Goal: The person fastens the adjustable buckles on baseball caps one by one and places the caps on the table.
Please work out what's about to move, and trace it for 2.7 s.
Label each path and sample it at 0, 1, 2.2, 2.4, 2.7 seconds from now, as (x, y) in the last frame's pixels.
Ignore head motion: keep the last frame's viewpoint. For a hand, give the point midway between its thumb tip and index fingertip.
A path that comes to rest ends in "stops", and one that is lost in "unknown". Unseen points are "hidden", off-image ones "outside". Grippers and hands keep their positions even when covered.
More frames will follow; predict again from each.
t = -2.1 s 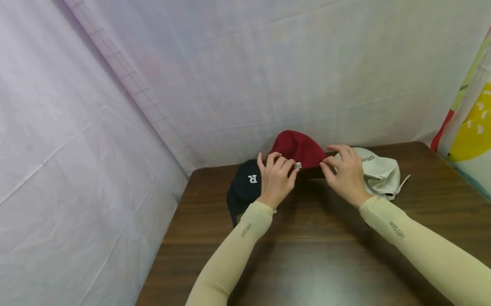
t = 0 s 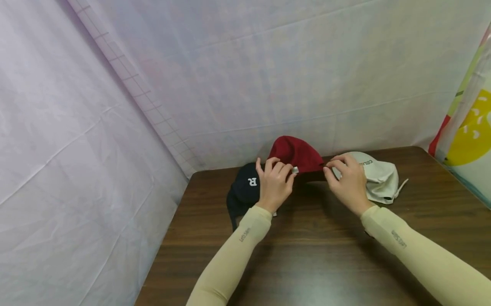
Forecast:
right hand: (324, 169) (300, 173) (305, 176) (306, 177) (307, 187)

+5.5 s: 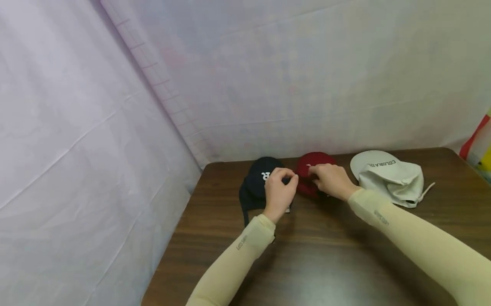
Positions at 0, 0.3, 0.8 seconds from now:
red baseball cap: (313, 169) (321, 172) (322, 174)
right hand: (308, 179) (310, 190) (312, 194)

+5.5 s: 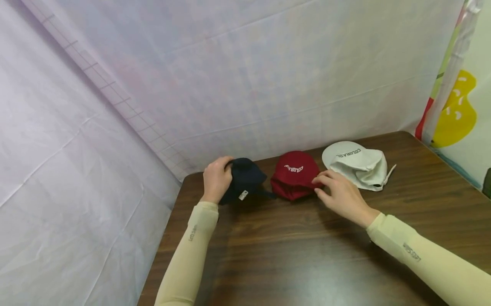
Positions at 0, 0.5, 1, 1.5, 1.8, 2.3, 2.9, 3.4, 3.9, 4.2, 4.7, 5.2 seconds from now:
navy baseball cap with white R: (244, 180) (248, 183) (250, 187) (255, 191) (257, 194) (267, 198) (283, 205) (296, 211) (295, 203) (295, 202) (292, 200) (288, 200)
left hand: (231, 161) (236, 163) (239, 166) (244, 169) (246, 171) (255, 173) (272, 179) (285, 181) (285, 172) (284, 170) (283, 171) (281, 173)
right hand: (312, 186) (312, 189) (312, 190) (311, 190) (309, 190) (308, 193) (311, 192) (321, 186) (326, 188) (310, 205) (302, 210) (303, 204)

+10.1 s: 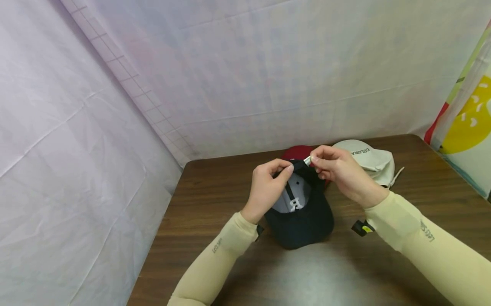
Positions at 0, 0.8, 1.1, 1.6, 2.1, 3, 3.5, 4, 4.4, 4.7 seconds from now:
left hand: (290, 167) (291, 164) (289, 162) (291, 162) (290, 164) (297, 162) (296, 158) (292, 158) stops
right hand: (308, 160) (306, 155) (306, 154) (303, 156) (298, 162) (296, 159) stops

